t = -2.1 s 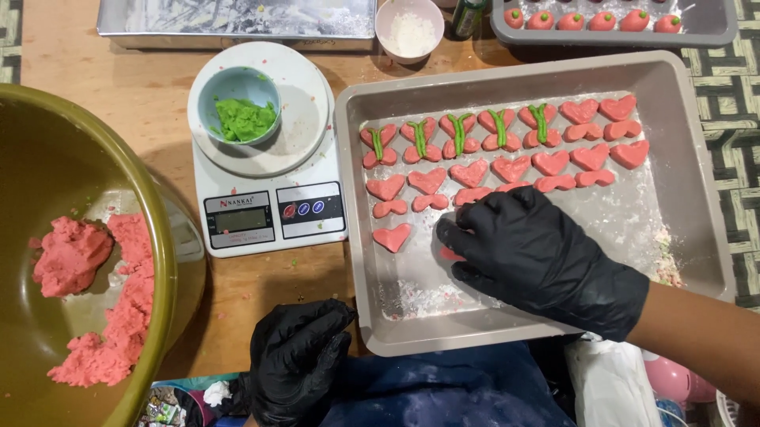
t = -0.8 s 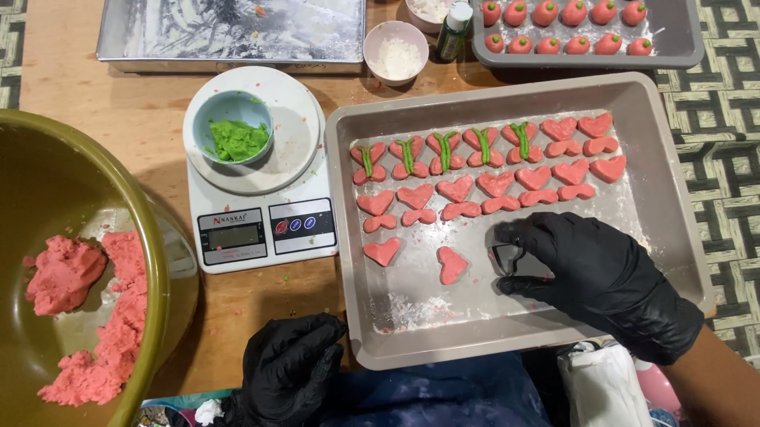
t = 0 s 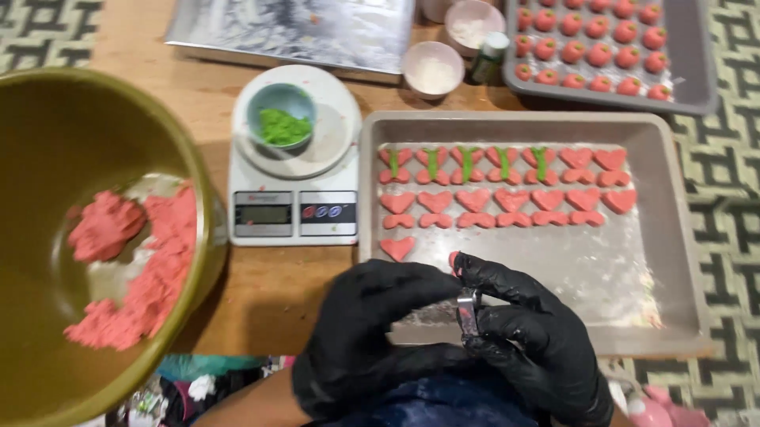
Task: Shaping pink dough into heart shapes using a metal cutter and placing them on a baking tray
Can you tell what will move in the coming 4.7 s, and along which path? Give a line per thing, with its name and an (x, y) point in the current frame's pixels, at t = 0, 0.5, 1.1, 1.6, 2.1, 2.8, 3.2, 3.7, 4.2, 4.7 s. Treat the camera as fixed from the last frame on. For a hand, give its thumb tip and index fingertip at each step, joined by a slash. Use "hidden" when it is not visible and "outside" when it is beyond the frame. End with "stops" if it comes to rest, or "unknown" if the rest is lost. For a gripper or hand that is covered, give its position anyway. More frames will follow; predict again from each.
metal heart-shaped cutter: (468, 313) (437, 316) (448, 307) (474, 281) (514, 271) (501, 273) (493, 279) (481, 270) stops
left hand: (458, 352)/(454, 288) (433, 334)/(419, 307) (281, 349)/(245, 327) (1, 317)/outside (265, 357)/(271, 330) (336, 307)/(339, 294) stops
right hand: (471, 340)/(469, 318) (440, 341)/(433, 319) (444, 346)/(435, 335) (484, 288)/(483, 266) (519, 295)/(514, 272) (517, 286)/(499, 273) (518, 282)/(494, 270) (509, 270)/(484, 263) stops

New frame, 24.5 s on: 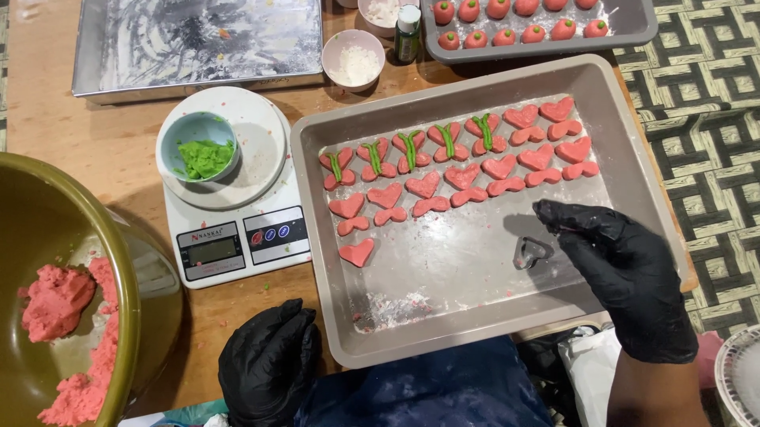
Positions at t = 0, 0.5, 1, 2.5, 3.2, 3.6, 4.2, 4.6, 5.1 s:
pinch of green dough: hidden hidden hidden hidden hidden hidden (208, 164) (196, 142) hidden
right hand: (563, 240)/(552, 213) (558, 237)/(552, 212) (487, 166)/(472, 171) (521, 238)/(494, 210) (188, 168)/(204, 144) (198, 163)/(211, 140) (192, 159)/(199, 144) (179, 135)/(186, 125) (187, 175)/(196, 151)

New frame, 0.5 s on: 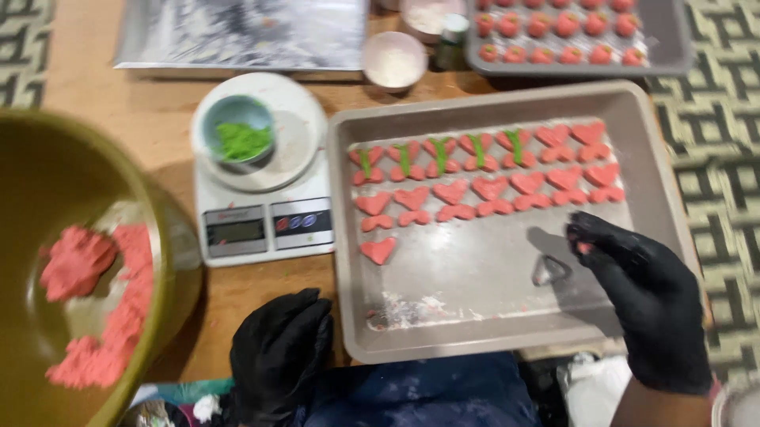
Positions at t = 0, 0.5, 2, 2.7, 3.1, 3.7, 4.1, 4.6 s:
pinch of green dough: hidden hidden hidden hidden hidden (243, 148) (236, 126) hidden
left hand: (319, 322)/(319, 303) (303, 331)/(302, 324) (246, 270)/(267, 294) (258, 251)/(259, 247) (264, 256)/(262, 244) (288, 254)/(278, 219) (274, 255)/(272, 224) (270, 254)/(272, 229)
right hand: (583, 256)/(579, 231) (507, 180)/(491, 183) (545, 254)/(521, 223) (223, 150)/(241, 128) (232, 146)/(247, 125) (230, 142)/(237, 128) (222, 117)/(229, 108) (222, 156)/(233, 134)

